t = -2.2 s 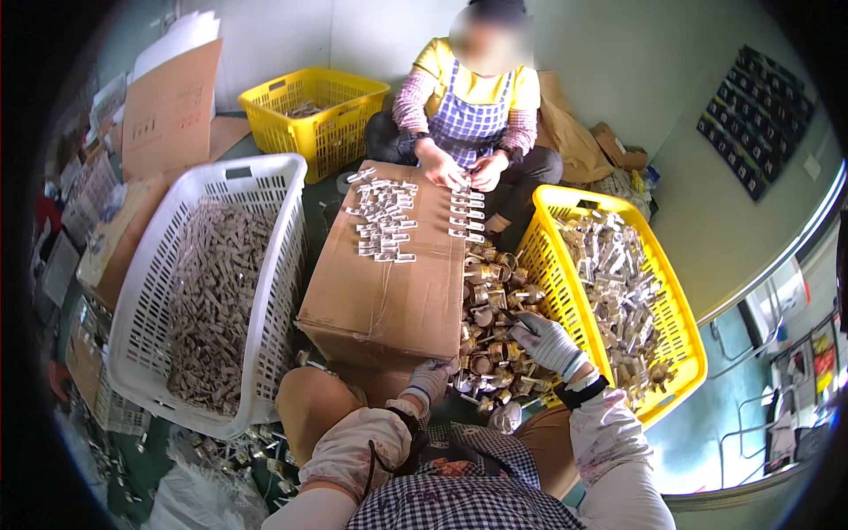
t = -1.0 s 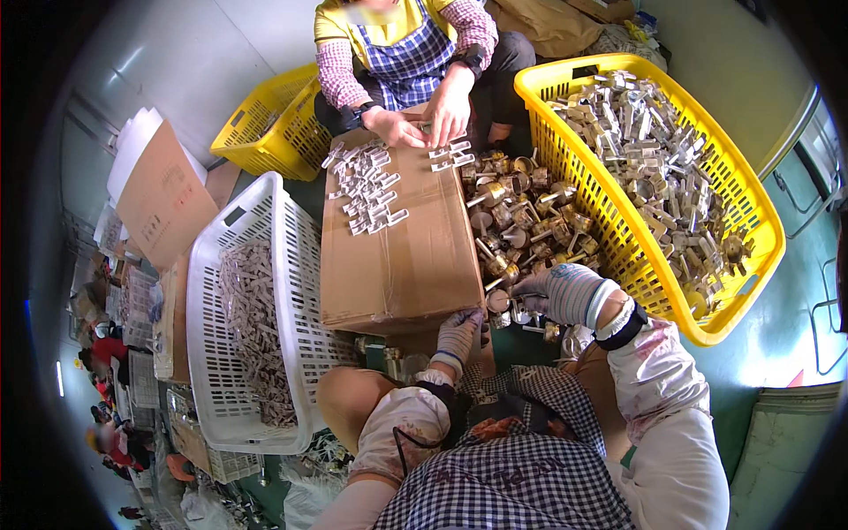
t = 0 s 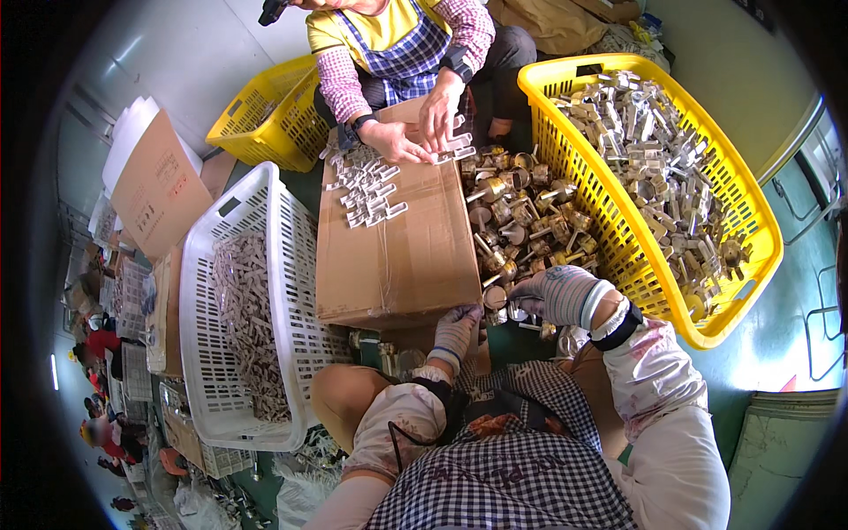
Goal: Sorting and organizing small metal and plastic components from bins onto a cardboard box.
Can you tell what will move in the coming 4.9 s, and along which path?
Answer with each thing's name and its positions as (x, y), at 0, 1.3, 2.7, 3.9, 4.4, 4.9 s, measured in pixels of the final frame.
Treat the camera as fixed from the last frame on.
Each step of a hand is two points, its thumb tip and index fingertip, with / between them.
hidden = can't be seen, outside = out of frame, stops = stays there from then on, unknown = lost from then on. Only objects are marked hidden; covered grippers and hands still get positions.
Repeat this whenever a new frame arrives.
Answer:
white pen-shaped tool with dark tip: hidden (524, 325) (529, 330) (533, 334) (530, 332) (510, 315)
left hand: (477, 308)/(479, 307) (477, 306)/(479, 307) (482, 315)/(477, 311) (452, 329)/(458, 326) (480, 329)/(476, 323) (480, 323)/(477, 319)
right hand: (525, 304)/(516, 294) (533, 322)/(522, 313) (538, 329)/(531, 318) (541, 325)/(536, 313) (536, 326)/(526, 316) (523, 321)/(514, 308)

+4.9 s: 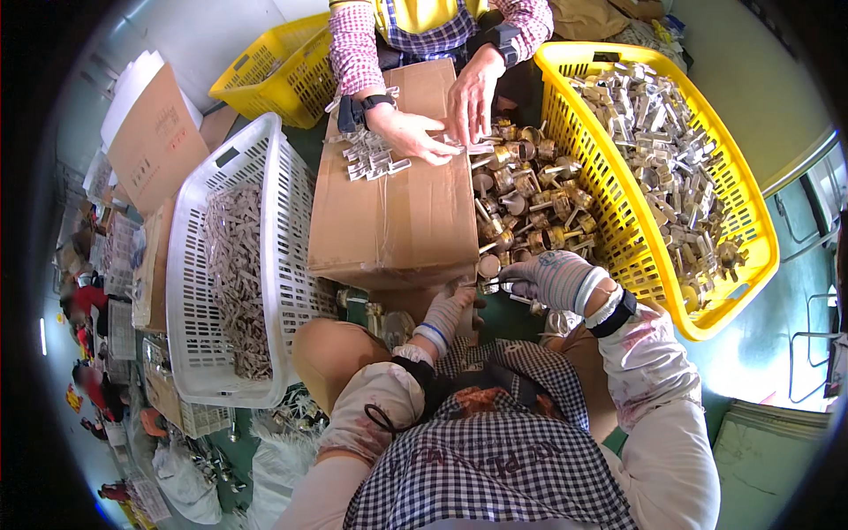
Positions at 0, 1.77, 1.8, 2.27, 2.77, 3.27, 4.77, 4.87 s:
grey tape roll: (472, 318) (474, 331) (475, 331) (468, 331) (471, 333) (416, 250) (424, 245) (425, 245)
white pen-shaped tool with dark tip: (504, 281) (481, 277) (482, 277) (487, 272) (487, 264) (478, 291) hidden hidden
left hand: (471, 290)/(468, 286) (477, 308)/(482, 311) (476, 308)/(481, 311) (473, 310)/(477, 310) (476, 314)/(477, 309) (419, 241)/(427, 225) (427, 212)/(436, 217) (428, 212)/(436, 217)
right hand: (517, 289)/(509, 275) (490, 281)/(496, 276) (489, 279)/(494, 275) (493, 277)/(501, 269) (495, 276)/(495, 271) (483, 298)/(482, 288) (465, 316)/(465, 307) (466, 317)/(465, 308)

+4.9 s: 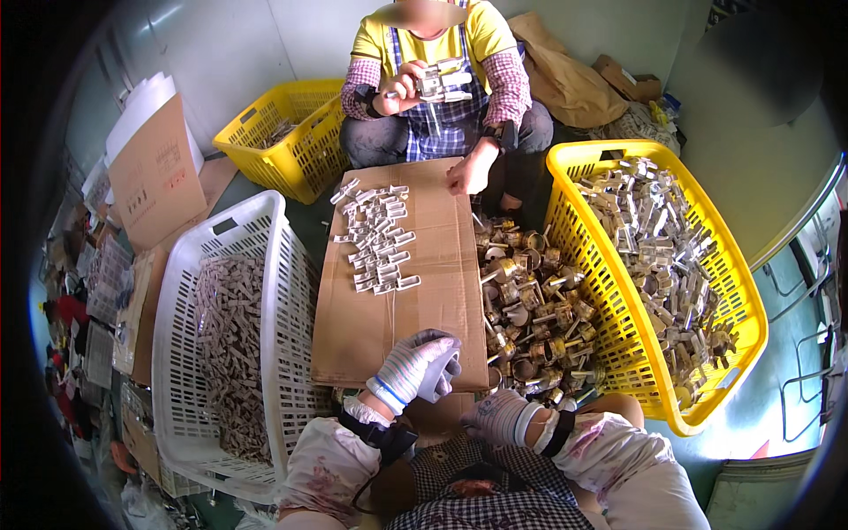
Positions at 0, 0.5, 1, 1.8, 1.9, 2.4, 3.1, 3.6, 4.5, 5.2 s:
grey tape roll: (441, 372) (441, 373) (442, 372) (444, 374) (444, 374) (445, 374) (444, 375) (442, 372) (440, 364) (438, 342)
left hand: (446, 341)/(453, 344) (445, 344)/(454, 345) (447, 343)/(456, 346) (447, 344)/(458, 347) (447, 344)/(458, 347) (450, 350)/(460, 347) (453, 361)/(461, 351) (452, 355)/(457, 351) (445, 331)/(452, 337) (436, 308)/(441, 307)

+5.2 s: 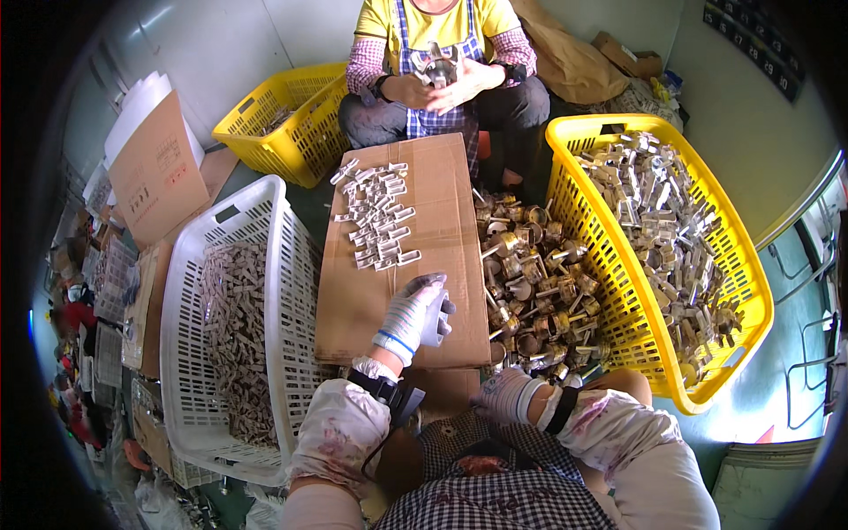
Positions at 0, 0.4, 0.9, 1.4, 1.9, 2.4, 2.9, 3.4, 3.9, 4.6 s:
grey tape roll: (439, 317) (434, 313) (421, 288) (424, 244) (416, 240) (466, 406) (471, 397) (473, 392) (476, 391) (483, 387)
left hand: (436, 282)/(441, 282) (433, 276)/(434, 279) (418, 260)/(415, 239) (412, 209)/(412, 201) (400, 202)/(407, 207) (461, 364)/(471, 371) (475, 370)/(478, 375) (481, 372)/(481, 363) (481, 370)/(480, 363) (487, 366)/(481, 361)
right hand: (482, 413)/(483, 402) (483, 411)/(483, 400) (473, 405)/(473, 398) (469, 403)/(467, 396) (471, 403)/(466, 394) (486, 418)/(480, 407) (512, 426)/(507, 420) (513, 422)/(508, 416) (504, 397)/(498, 386) (444, 325)/(447, 297)

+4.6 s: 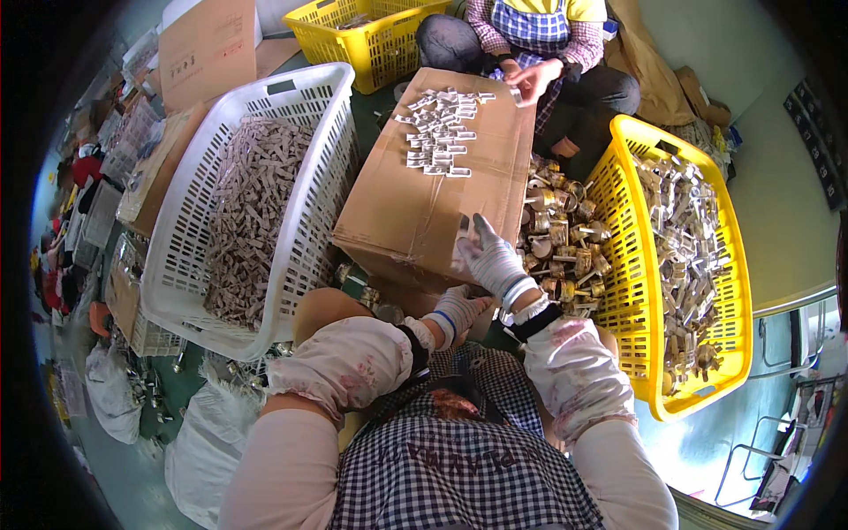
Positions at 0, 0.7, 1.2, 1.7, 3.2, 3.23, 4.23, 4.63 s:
grey tape roll: (480, 319) (483, 316) (487, 316) (495, 315) (496, 327) (495, 326) (491, 324) (497, 314)
handful of flat metal pieces: hidden hidden hidden hidden hidden hidden (240, 265) (263, 168)
left hand: (492, 299)/(485, 294) (486, 296)/(471, 293) (468, 273)/(464, 261) (438, 183)/(446, 151) (274, 285)/(252, 269) (277, 288)/(256, 275) (251, 272)/(243, 256) (265, 182)/(264, 167)
right hand: (468, 243)/(479, 220) (490, 304)/(497, 292) (485, 305)/(493, 291) (485, 309)/(489, 300) (501, 318)/(509, 302) (501, 317)/(509, 302) (492, 317)/(499, 298) (494, 321)/(507, 290)

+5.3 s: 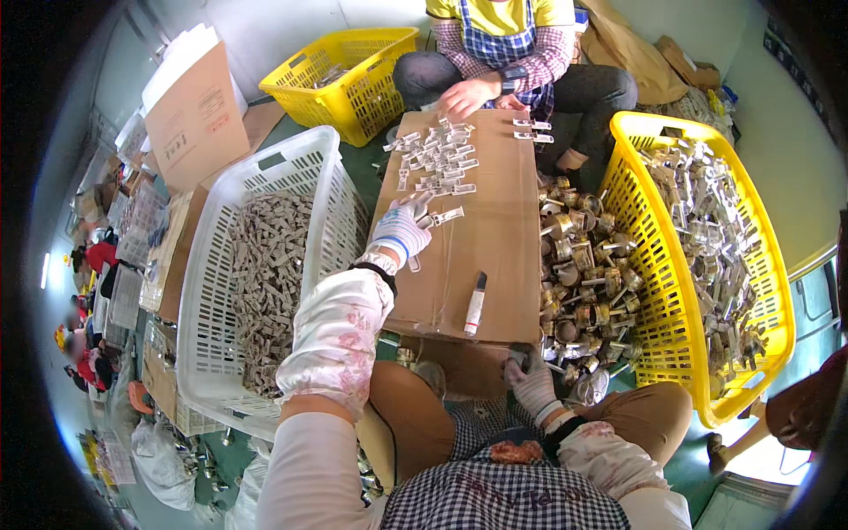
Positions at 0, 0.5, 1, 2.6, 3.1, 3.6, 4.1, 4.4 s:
handful of flat metal pieces: (427, 217) (434, 233) stops
handful of flat metal pieces: hidden hidden hidden hidden (270, 336) (342, 241) (421, 244) (423, 257)
left hand: (421, 233)/(414, 211) (427, 246)/(409, 199) (283, 336)/(260, 316) (445, 304)/(451, 278) (275, 334)/(269, 317) (363, 255)/(356, 223) (428, 234)/(427, 212) (437, 235)/(435, 205)
right hand: (508, 365)/(514, 348) (508, 363)/(517, 348) (521, 366)/(530, 348) (505, 364)/(518, 343) (523, 342)/(513, 355) (509, 355)/(513, 341) (504, 361)/(510, 344) (504, 363)/(508, 344)

